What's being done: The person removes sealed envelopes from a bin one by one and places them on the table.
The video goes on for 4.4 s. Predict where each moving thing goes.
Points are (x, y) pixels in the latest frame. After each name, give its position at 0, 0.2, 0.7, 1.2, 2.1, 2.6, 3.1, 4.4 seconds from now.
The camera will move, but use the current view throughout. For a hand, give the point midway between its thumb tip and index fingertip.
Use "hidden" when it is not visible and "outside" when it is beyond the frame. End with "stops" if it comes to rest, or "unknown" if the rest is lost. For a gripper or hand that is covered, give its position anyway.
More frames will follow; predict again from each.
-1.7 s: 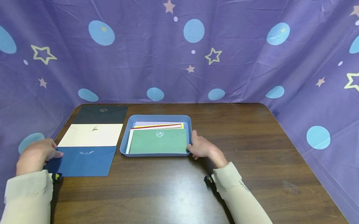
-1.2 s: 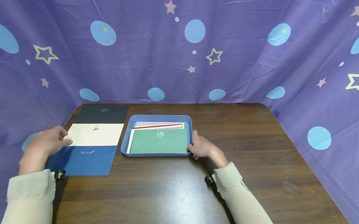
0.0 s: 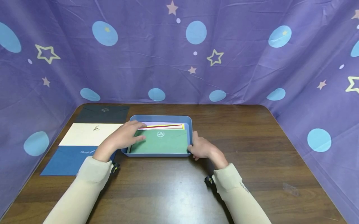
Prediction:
green envelope with white emblem: (160, 141) (160, 141) (160, 141) (160, 141) (159, 140) (159, 140) (155, 136) (99, 156)
left hand: (142, 131) (142, 133) (143, 134) (142, 133) (136, 132) (134, 137) (126, 129) (69, 145)

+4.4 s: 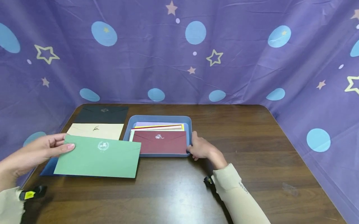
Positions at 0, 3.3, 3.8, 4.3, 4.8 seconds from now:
green envelope with white emblem: (99, 156) (55, 196) stops
left hand: (68, 145) (64, 152) (114, 130) (126, 129) (125, 133)

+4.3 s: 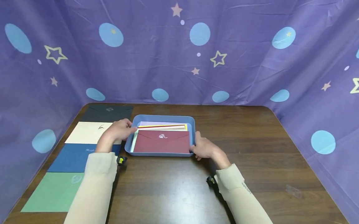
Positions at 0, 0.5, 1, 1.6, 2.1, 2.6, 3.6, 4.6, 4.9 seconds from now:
maroon envelope: (162, 141) (162, 141) (162, 141) (162, 141) (162, 141) (161, 140) (162, 137) (198, 108) (207, 104)
right hand: (188, 143) (188, 144) (189, 144) (183, 130) (182, 132) (182, 131) (178, 131) (215, 106) (224, 101)

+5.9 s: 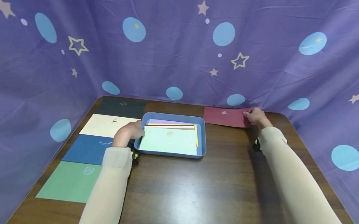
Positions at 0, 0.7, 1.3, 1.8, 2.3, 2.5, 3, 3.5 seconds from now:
right hand: (242, 115) (240, 117) (240, 114) (240, 114) (240, 114) (240, 114) (241, 113) (219, 106)

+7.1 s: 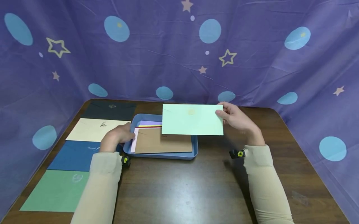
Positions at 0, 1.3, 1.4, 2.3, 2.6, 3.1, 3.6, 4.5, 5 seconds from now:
pale mint envelope: (192, 119) (224, 128) (223, 128) (221, 132) stops
right hand: (211, 112) (240, 123) (238, 124) (234, 127) (234, 127) stops

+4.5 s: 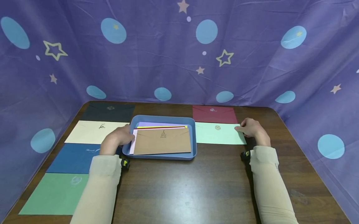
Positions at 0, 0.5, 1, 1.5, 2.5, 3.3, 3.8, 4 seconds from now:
right hand: (235, 128) (236, 126) (223, 117) (207, 113) (179, 131) stops

